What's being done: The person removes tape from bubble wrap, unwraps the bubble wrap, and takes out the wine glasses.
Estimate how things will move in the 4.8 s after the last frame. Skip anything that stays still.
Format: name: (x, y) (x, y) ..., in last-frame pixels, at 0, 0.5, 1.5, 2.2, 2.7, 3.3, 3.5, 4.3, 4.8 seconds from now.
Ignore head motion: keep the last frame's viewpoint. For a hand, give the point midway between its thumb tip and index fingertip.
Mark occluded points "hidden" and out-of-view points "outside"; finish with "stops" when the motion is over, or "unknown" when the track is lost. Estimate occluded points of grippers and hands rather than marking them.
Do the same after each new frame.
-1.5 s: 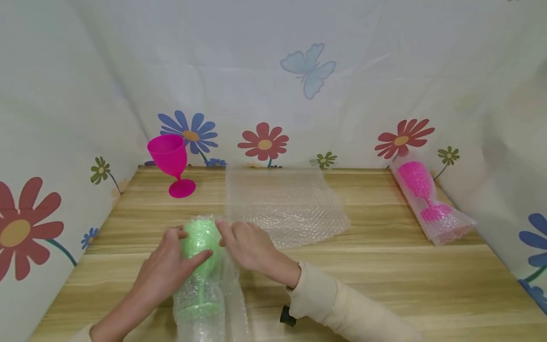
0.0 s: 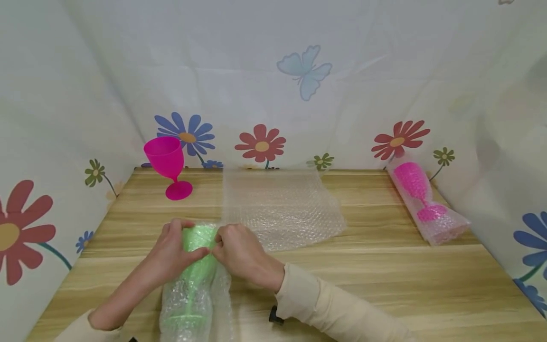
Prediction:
green plastic wine glass: (197, 264) (196, 263) (193, 265) (193, 262) (189, 260) (181, 260) (182, 257) (173, 255) (174, 252)
clear bubble wrap sheet: (197, 290) (196, 290) (193, 290) (197, 291) (200, 291) (197, 291) (199, 289) (201, 285) (207, 284)
left hand: (197, 235) (195, 233) (197, 236) (197, 249) (186, 247) (186, 252) (182, 251) (166, 248) (170, 249)
right hand: (214, 246) (213, 243) (214, 229) (230, 237) (222, 275) (211, 276) (219, 271) (228, 266) (239, 259)

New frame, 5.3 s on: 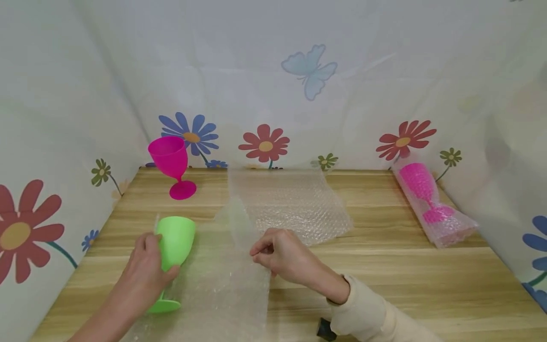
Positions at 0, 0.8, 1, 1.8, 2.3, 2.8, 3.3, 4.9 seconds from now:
green plastic wine glass: (174, 250) (165, 249) (164, 249) (162, 248) (156, 247) (150, 246) (148, 246) (134, 260)
left hand: (166, 249) (159, 244) (158, 244) (158, 240) (153, 239) (145, 235) (142, 236) (131, 244)

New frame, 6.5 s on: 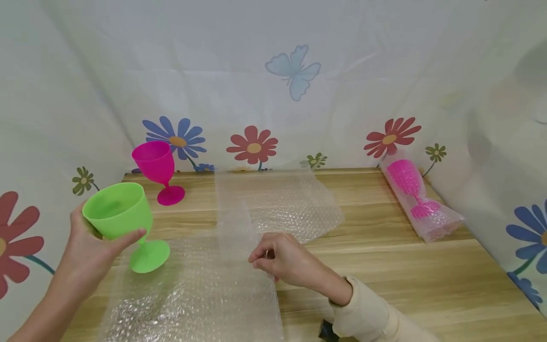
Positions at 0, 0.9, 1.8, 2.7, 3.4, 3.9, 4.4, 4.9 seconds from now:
green plastic wine glass: (125, 221) (125, 195) stops
clear bubble wrap sheet: (200, 287) (202, 286) (213, 291) (229, 292) (244, 283) (256, 261) (272, 235) (281, 216)
left hand: (119, 212) (121, 187) stops
right hand: (247, 262) (251, 263) (263, 264) (281, 262) (299, 250) (315, 224) (327, 192) (328, 177)

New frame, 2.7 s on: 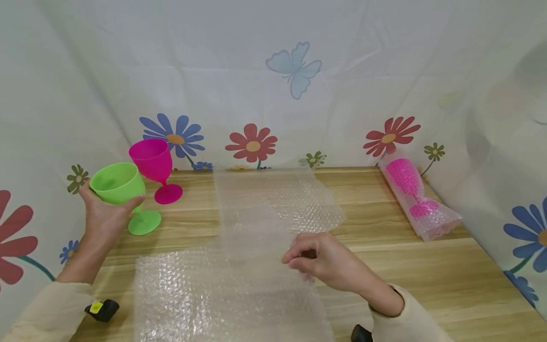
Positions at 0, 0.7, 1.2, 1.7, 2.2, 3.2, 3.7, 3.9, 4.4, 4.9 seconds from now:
clear bubble wrap sheet: (229, 293) (245, 283) (257, 261) (273, 235) (281, 215) (282, 200) (280, 204) (280, 206) stops
right hand: (282, 262) (300, 251) (316, 224) (328, 192) (329, 176) (321, 163) (314, 166) (312, 168) (310, 177) (307, 182)

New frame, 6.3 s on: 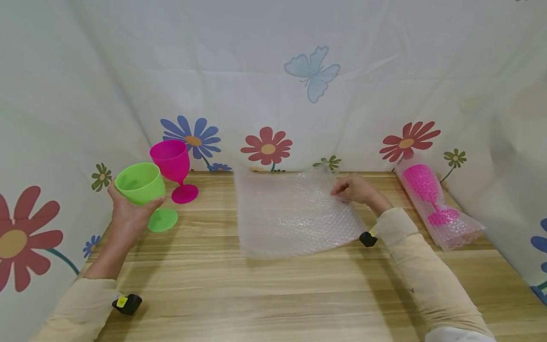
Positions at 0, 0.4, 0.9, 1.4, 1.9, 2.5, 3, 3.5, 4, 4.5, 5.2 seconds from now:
clear bubble wrap sheet: (297, 212) (308, 211) (328, 211) (342, 213) (356, 216) (353, 210) stops
bubble-wrapped pink wine glass: (434, 203) (434, 203) (434, 203) (434, 203) (434, 203) (434, 203) (435, 200) (448, 200) (452, 203) (463, 206) (463, 183)
right hand: (328, 195) (338, 197) (353, 200) (365, 202) (373, 201) (389, 193) (414, 185) (438, 195) (443, 208) (459, 208) (459, 185)

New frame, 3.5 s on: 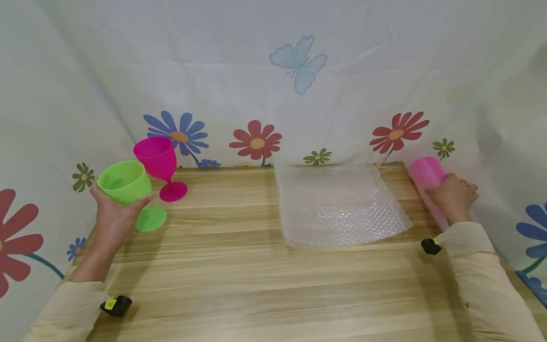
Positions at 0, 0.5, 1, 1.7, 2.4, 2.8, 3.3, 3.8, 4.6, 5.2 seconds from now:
bubble-wrapped pink wine glass: (437, 191) (441, 194) (451, 197) (451, 174) (387, 175) (347, 190) (300, 220) (262, 252) (256, 265) (256, 267)
right hand: (427, 186) (432, 199) (448, 198) (447, 176) (387, 172) (348, 185) (310, 199) (271, 223) (255, 245) (250, 255)

